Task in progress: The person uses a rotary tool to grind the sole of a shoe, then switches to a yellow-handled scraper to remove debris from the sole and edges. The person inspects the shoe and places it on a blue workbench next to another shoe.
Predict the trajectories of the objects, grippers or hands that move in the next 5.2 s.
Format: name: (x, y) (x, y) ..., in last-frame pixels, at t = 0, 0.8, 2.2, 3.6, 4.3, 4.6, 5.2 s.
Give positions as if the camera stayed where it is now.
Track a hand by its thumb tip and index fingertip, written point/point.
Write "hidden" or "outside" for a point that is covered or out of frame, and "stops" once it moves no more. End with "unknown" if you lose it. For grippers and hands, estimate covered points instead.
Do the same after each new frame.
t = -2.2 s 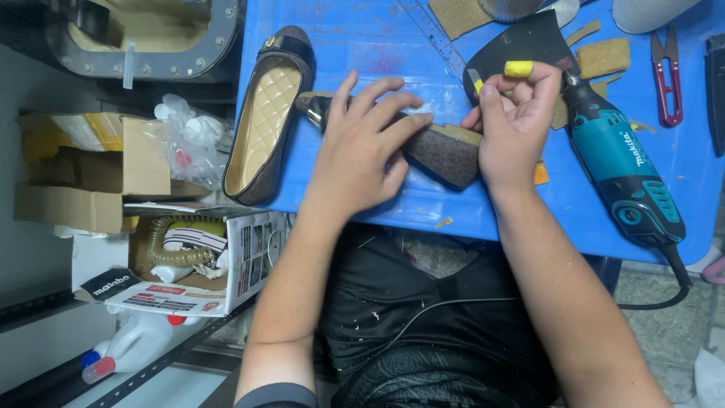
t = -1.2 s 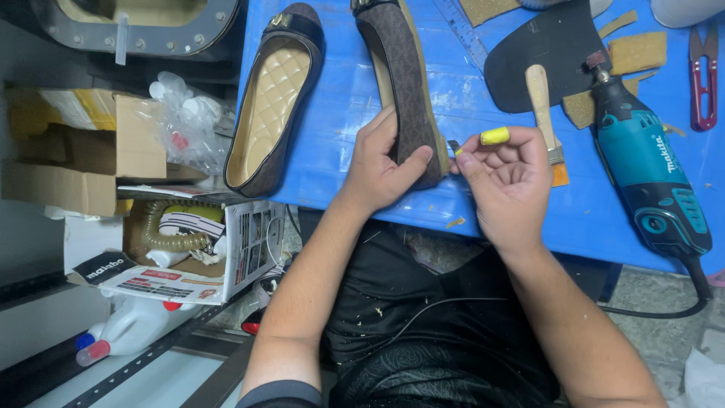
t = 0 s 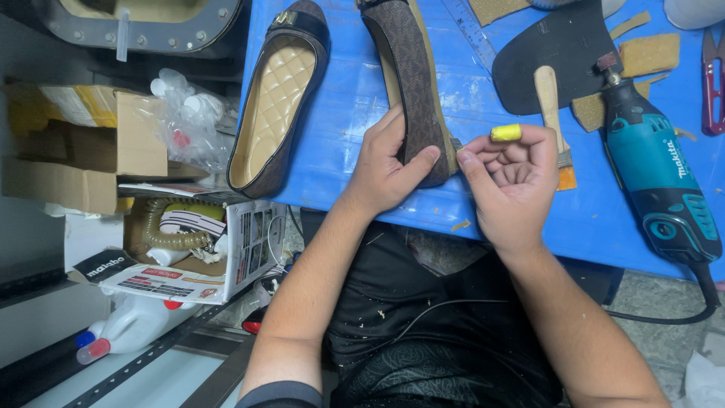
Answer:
yellow-handled scraper blade: (458, 150) (456, 148) (456, 146) (453, 151) (478, 148) (480, 144) (478, 138)
right hand: (466, 155)/(500, 136) (464, 156)/(499, 134) (465, 153)/(505, 128) (460, 160)/(493, 137) (465, 154)/(481, 132) (470, 156)/(475, 121) (468, 146)/(482, 114)

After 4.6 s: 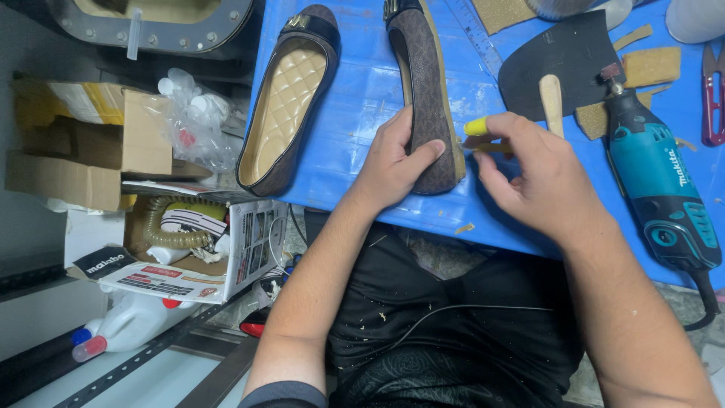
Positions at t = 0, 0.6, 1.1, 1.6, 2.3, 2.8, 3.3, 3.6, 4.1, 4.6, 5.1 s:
brown patterned flat shoe: (427, 91) (428, 93) (436, 89) (414, 75) (428, 81) (430, 80) (428, 78) (427, 75) stops
yellow-handled scraper blade: (489, 147) (487, 142) (492, 132) (499, 150) (484, 162) (488, 162) (484, 151) stops
left hand: (438, 145)/(442, 109) (440, 146)/(443, 111) (457, 168)/(454, 134) (438, 160)/(434, 106) (456, 175)/(447, 109) (459, 175)/(448, 110) (453, 167)/(445, 106) (451, 165)/(446, 104) (450, 163)/(444, 103) stops
right hand: (479, 159)/(486, 125) (477, 149)/(493, 118) (497, 134)/(531, 114) (502, 140)/(548, 118) (486, 157)/(544, 130) (486, 154)/(543, 134) (482, 152)/(533, 139) stops

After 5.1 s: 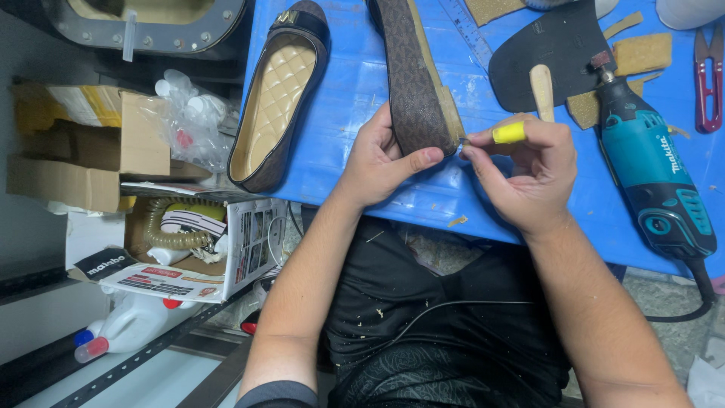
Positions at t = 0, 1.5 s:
yellow-handled scraper blade: (467, 145) (472, 174)
right hand: (469, 152)/(515, 128) (471, 151)/(505, 106)

